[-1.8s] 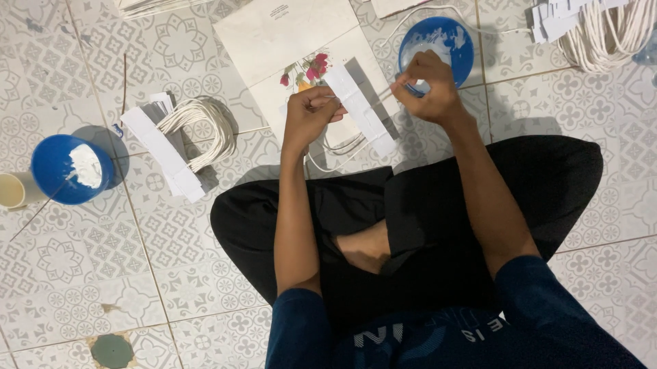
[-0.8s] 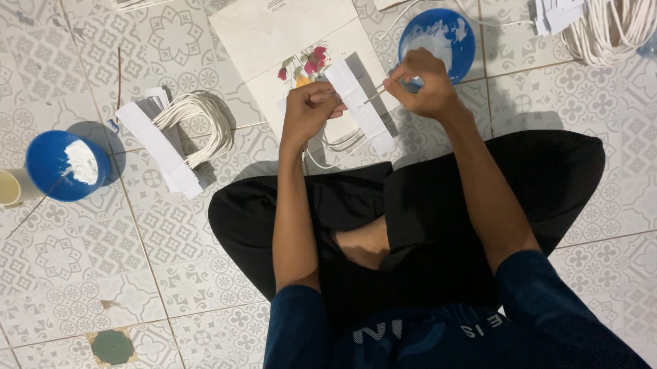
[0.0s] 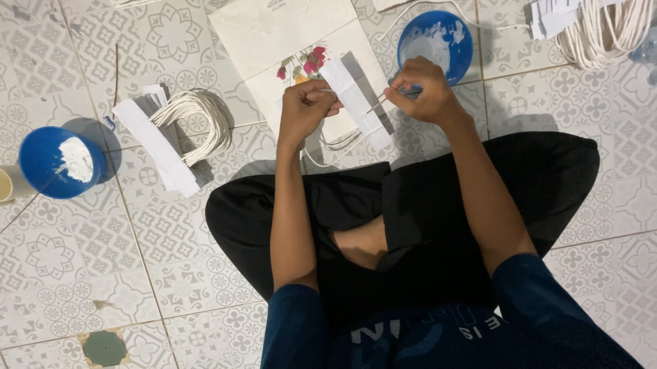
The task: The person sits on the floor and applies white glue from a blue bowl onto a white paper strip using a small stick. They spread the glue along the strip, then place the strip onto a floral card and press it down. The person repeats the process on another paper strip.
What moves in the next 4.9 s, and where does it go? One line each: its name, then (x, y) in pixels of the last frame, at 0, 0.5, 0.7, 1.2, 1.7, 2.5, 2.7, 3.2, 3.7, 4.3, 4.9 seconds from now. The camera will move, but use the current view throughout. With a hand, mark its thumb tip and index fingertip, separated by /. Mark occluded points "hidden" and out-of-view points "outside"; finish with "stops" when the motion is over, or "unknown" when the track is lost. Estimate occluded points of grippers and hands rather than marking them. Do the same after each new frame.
left hand: (333, 97)/(335, 90) (329, 96)/(331, 89) (327, 95)/(327, 85) (321, 92)/(324, 86) (322, 94)/(326, 91) (326, 100)/(329, 90) stops

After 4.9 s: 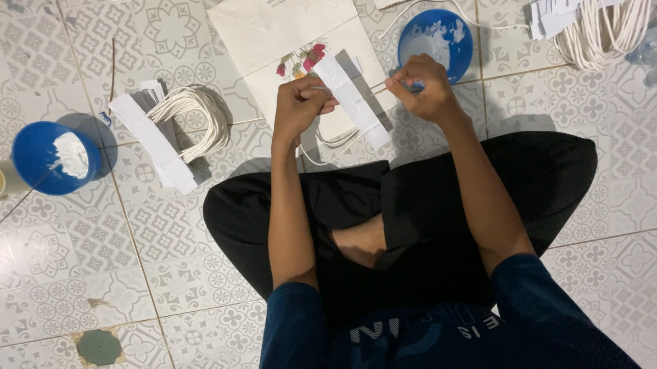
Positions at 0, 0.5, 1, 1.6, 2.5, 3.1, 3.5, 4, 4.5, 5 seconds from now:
white paper strip with cord handle: (352, 100) (350, 101) (351, 101) (351, 101) (352, 102) (352, 101) (351, 101) (348, 97) (339, 96) (339, 96)
thin glue stick: (382, 88) (382, 97) (379, 92) (378, 95) (376, 95) (379, 98) (379, 98) (385, 110) stops
left hand: (327, 96)/(330, 87) (325, 95)/(329, 87) (327, 95)/(328, 86) (327, 95)/(330, 87) (329, 97)/(331, 87) (327, 96)/(329, 86) (327, 95)/(329, 86) (323, 92)/(325, 84) (312, 90)/(312, 82) (313, 91)/(313, 83)
right hand: (387, 82)/(397, 88) (390, 87)/(400, 94) (386, 82)/(401, 91) (385, 87)/(393, 90) (385, 87)/(391, 90) (389, 86)/(398, 90) (388, 86)/(396, 91) (390, 96)/(402, 100) stops

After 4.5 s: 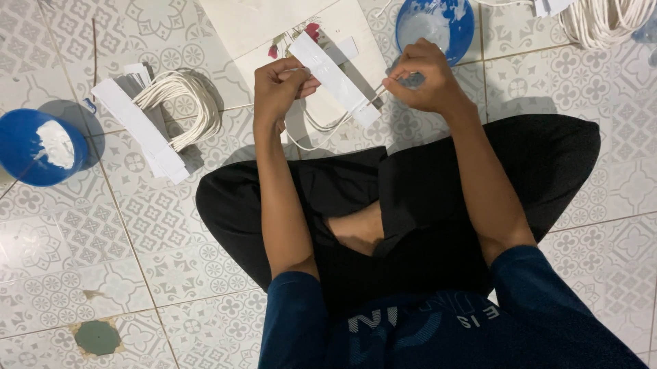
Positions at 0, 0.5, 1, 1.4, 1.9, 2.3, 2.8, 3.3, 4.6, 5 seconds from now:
white paper strip with cord handle: (335, 80) (335, 80) (335, 81) (337, 83) (342, 86) (345, 62) (345, 47) stops
thin glue stick: (380, 93) (381, 95) (380, 94) (381, 88) (378, 87) (375, 61) (378, 45) (379, 47) (382, 48) (384, 51)
left hand: (306, 74)/(306, 66) (307, 74)/(306, 66) (308, 75)/(307, 67) (310, 76)/(309, 68) (314, 77)/(316, 71) (313, 63)/(317, 62) (315, 58)/(316, 56) stops
right hand: (385, 79)/(395, 84) (387, 80)/(399, 85) (386, 81)/(396, 84) (385, 82)/(391, 82) (385, 76)/(393, 77) (392, 58)/(392, 62) (398, 50)/(392, 46) (397, 49)/(395, 49) (399, 48)/(399, 47) (401, 49)/(400, 51)

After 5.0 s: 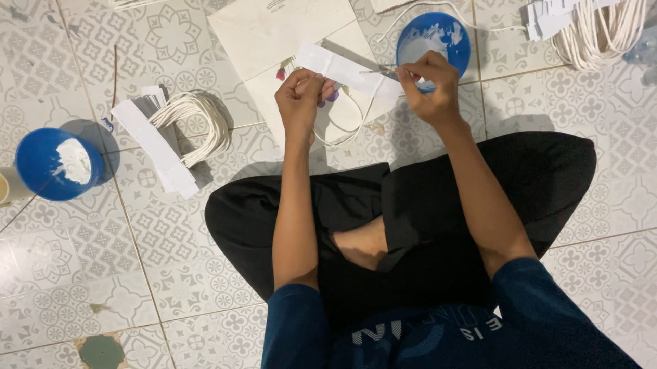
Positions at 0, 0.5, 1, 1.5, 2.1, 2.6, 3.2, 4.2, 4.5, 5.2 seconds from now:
white paper strip with cord handle: (349, 72) (353, 76) (352, 77) (346, 74) (346, 73) (341, 70) (339, 69) (361, 86) (368, 91) (352, 54)
thin glue stick: (384, 72) (385, 69) (382, 71) (384, 73) (385, 76) (395, 78) (402, 78) (385, 79) (386, 75) (435, 61)
left hand: (319, 78)/(319, 77) (325, 79)/(327, 78) (322, 80)/(324, 78) (315, 79)/(318, 77) (315, 79)/(316, 75) (308, 77)/(310, 72) (306, 76)/(307, 72) (334, 86)/(335, 78) (345, 89)/(344, 80) (317, 72)/(315, 67)
right hand: (400, 70)/(399, 72) (396, 68)/(396, 68) (398, 72)/(396, 71) (399, 73)/(398, 73) (400, 74)/(398, 75) (408, 75)/(407, 78) (415, 75)/(413, 75) (399, 76)/(398, 77) (402, 71)/(400, 70) (435, 66)/(434, 58)

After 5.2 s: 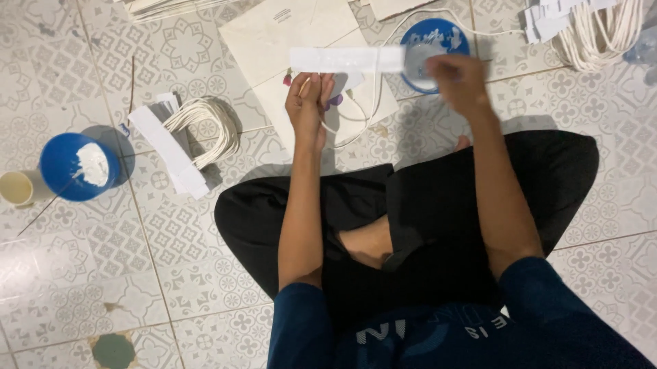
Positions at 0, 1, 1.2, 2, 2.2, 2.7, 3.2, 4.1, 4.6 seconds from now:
white paper strip with cord handle: (347, 59) (466, 58) (467, 57) (459, 61) (458, 62) (462, 62) (454, 64) (346, 139) (344, 121)
thin glue stick: (427, 64) (439, 82) stops
cream floral paper bag: (300, 43) (300, 43) (300, 43) (300, 43) (300, 43) (300, 43) (294, 70) (293, 80) (294, 80)
left hand: (315, 78)/(313, 73) (327, 141)/(314, 105) (330, 142)/(314, 106) (313, 146)/(315, 113) (315, 147)/(315, 113) (318, 144)/(327, 119) (311, 141)/(328, 124) (317, 120)/(312, 124) (318, 119)/(311, 126)
right hand: (428, 69)/(428, 61) (458, 64)/(453, 57) (459, 66)/(451, 66) (451, 62)/(449, 60) (451, 62)/(447, 60) (454, 61)/(450, 60) (445, 73)/(441, 73) (367, 167)/(368, 173) (342, 154)/(351, 164)

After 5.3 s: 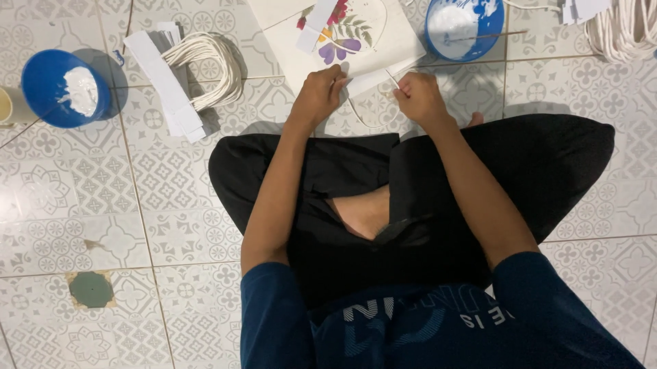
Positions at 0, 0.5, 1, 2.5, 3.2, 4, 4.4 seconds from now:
left hand: (343, 83)/(336, 86) (343, 80)/(338, 84) (343, 82)/(340, 85) (345, 82)/(342, 85) (345, 82)/(341, 87) (347, 83)/(342, 88) (349, 97)/(345, 96)

